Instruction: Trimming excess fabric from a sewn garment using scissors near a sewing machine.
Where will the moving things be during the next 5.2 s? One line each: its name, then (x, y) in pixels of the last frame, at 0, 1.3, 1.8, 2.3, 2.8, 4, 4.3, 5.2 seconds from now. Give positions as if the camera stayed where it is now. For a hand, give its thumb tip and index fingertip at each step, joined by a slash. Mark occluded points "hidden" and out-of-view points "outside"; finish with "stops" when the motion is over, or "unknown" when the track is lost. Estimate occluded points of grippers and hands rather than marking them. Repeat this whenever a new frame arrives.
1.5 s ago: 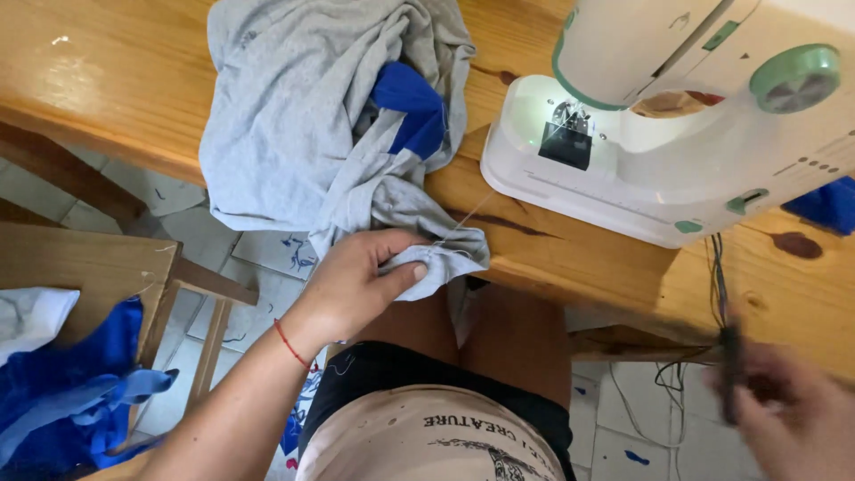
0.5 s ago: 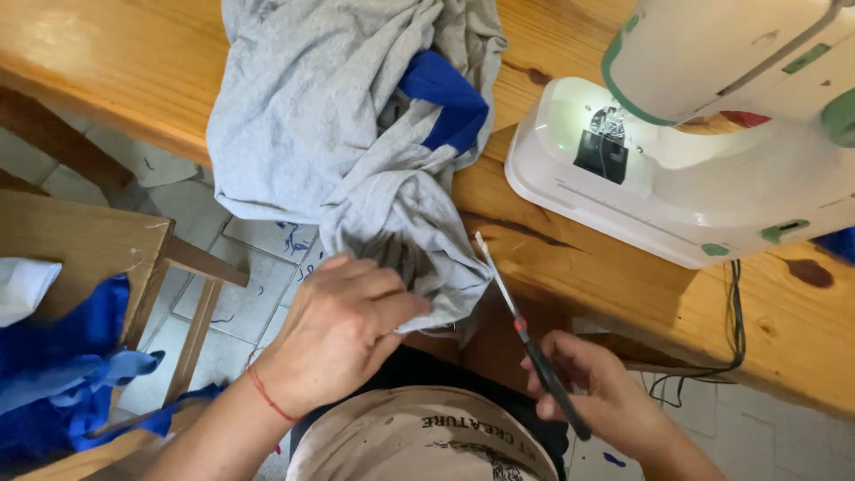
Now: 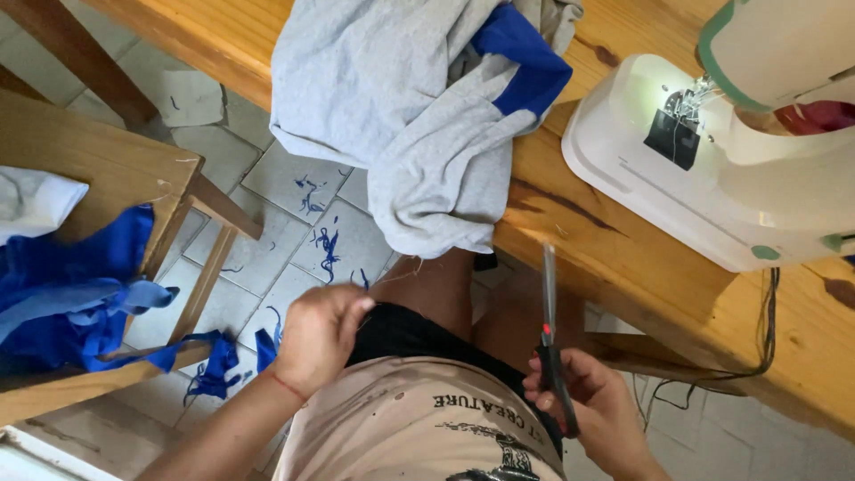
gray garment with blue patch: (421, 100) (421, 100) (421, 100) (440, 21) (448, 10) (431, 98) stops
scissors with black and red handles: (549, 345) (638, 413) (611, 379) (630, 351) (528, 128) (460, 260) (459, 255) (451, 254)
left hand: (372, 305)/(358, 306) outside (493, 259)/(495, 252) (486, 103)/(437, 123) (463, 115)/(463, 144) (402, 262)/(418, 266) (399, 264)/(416, 276) (407, 267)/(411, 291)
right hand: (535, 396)/(534, 365) (573, 395)/(582, 403) (553, 378)/(544, 382) (595, 334)/(564, 357) (513, 181)/(521, 120) (475, 271)/(471, 262) (468, 263)/(474, 261) (451, 264)/(463, 258)

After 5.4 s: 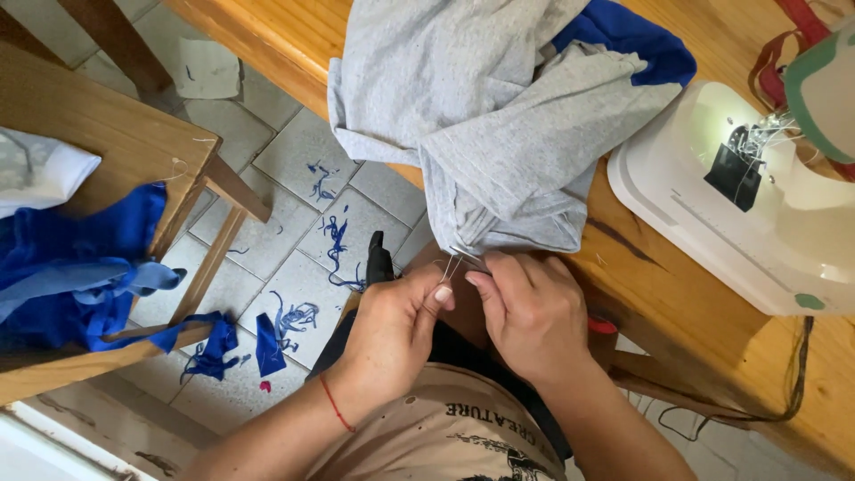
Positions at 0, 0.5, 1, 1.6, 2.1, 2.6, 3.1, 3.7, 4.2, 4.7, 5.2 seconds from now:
scissors with black and red handles: (476, 261) (468, 262) (482, 297) (517, 261) (548, 288) (520, 277) (546, 274) (549, 287) (566, 284) (554, 291) (568, 321)
left hand: (443, 285)/(442, 311) (443, 290)/(440, 318) (410, 262)/(413, 257) (457, 250)/(454, 250) (474, 264)/(477, 269) (485, 263)/(478, 270) (463, 251)/(468, 252) (463, 252)/(471, 257) (465, 256)/(471, 261) (446, 249)/(454, 248) (486, 258)/(491, 270)
right hand: (476, 273)/(488, 264) (466, 277)/(483, 271) (496, 310)/(490, 304) (480, 262)/(484, 247) (501, 281)/(512, 247) (493, 262)/(488, 257) (548, 291)/(546, 226) (495, 277)/(505, 263) (524, 269)/(518, 265) (547, 302)/(542, 247) (569, 334)/(556, 280)

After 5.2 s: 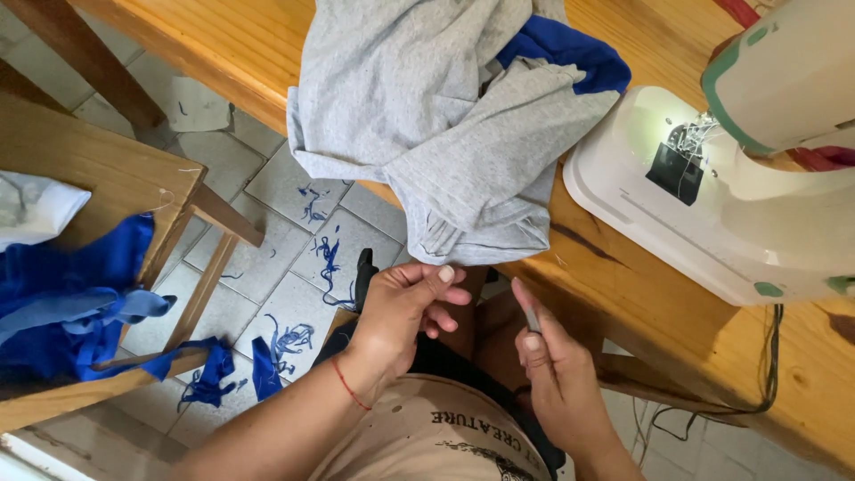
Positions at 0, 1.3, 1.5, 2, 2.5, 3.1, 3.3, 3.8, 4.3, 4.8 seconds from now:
scissors with black and red handles: (532, 321) (460, 277) (464, 278) (459, 278) (473, 286) (486, 284) (479, 284) (470, 282) (446, 275) (444, 276)
left hand: (452, 266)/(460, 277) (434, 287)/(442, 299) (435, 288)/(441, 299) (437, 291)/(441, 305) (427, 300)/(432, 309) (413, 281)/(403, 276) (436, 286)/(410, 282) (421, 267)/(422, 279) (420, 274)/(422, 286) (418, 275)/(419, 289)
right hand: (531, 333)/(520, 282) (474, 285)/(472, 275) (480, 286)/(479, 281) (475, 288)/(470, 273) (487, 293)/(486, 291) (494, 292)/(497, 287) (490, 294)/(491, 288) (483, 289)/(482, 285) (458, 284)/(462, 283) (456, 284)/(459, 284)

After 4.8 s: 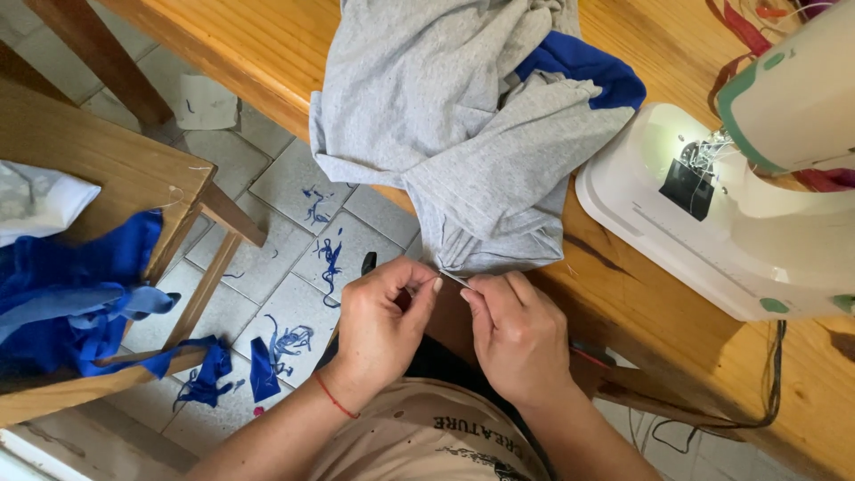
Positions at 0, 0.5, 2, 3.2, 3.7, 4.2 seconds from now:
gray garment with blue patch: (458, 127) (458, 127) (469, 85) (464, 102) stops
scissors with black and red handles: (460, 281) (453, 281) (541, 386) (540, 337) (527, 331) (527, 330)
left hand: (434, 279)/(435, 293) (433, 286)/(431, 301) (415, 141)/(425, 141) (445, 253)/(450, 247) (462, 270)/(466, 279) (467, 269)/(467, 280)
right hand: (471, 289)/(474, 289) (466, 297)/(468, 286) (522, 409)/(503, 395) (529, 387)/(555, 340) (537, 358)/(554, 333) (535, 358)/(554, 330)

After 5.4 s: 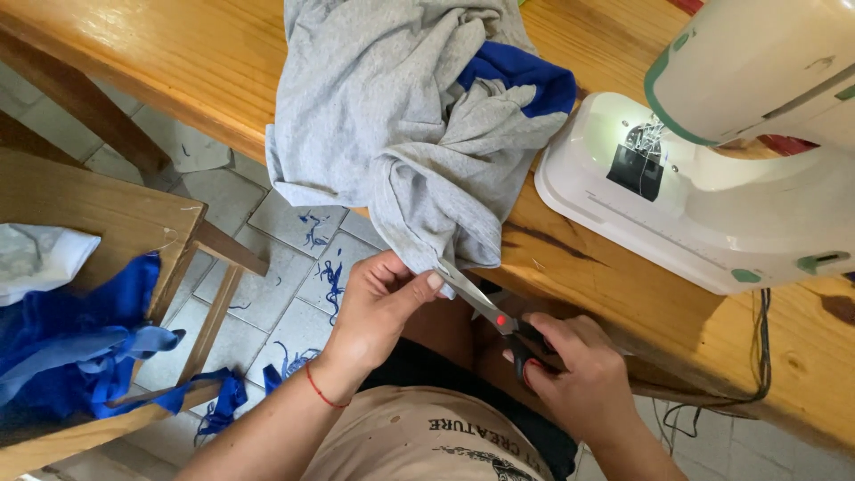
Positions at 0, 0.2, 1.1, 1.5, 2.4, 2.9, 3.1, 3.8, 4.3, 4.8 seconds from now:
left hand: (439, 278)/(439, 282) (438, 278)/(439, 280) (436, 272)/(427, 260) (437, 273)/(433, 264) (444, 278)/(436, 262) (445, 279)/(438, 265) (445, 279)/(439, 266) (429, 262)/(437, 252) (446, 274)/(439, 265) (443, 271)/(441, 258)
right hand: (512, 350)/(528, 319) (516, 348)/(530, 318) (507, 349)/(528, 321) (507, 342)/(526, 312) (500, 346)/(518, 314) (495, 342)/(516, 311) (498, 343)/(519, 312) (505, 344)/(524, 318) stops

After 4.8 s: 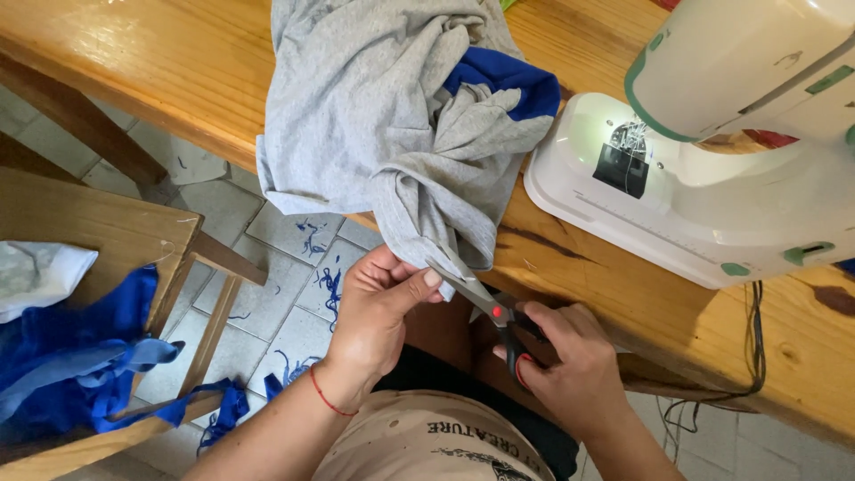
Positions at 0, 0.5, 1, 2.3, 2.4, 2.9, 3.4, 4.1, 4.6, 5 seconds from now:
left hand: (435, 276)/(433, 263) (439, 278)/(434, 271) (442, 282)/(435, 274) (443, 283)/(438, 270) (444, 284)/(440, 271) (445, 281)/(443, 266) (446, 283)/(443, 269) (453, 291)/(449, 269) (444, 283)/(441, 264) (446, 290)/(442, 270)

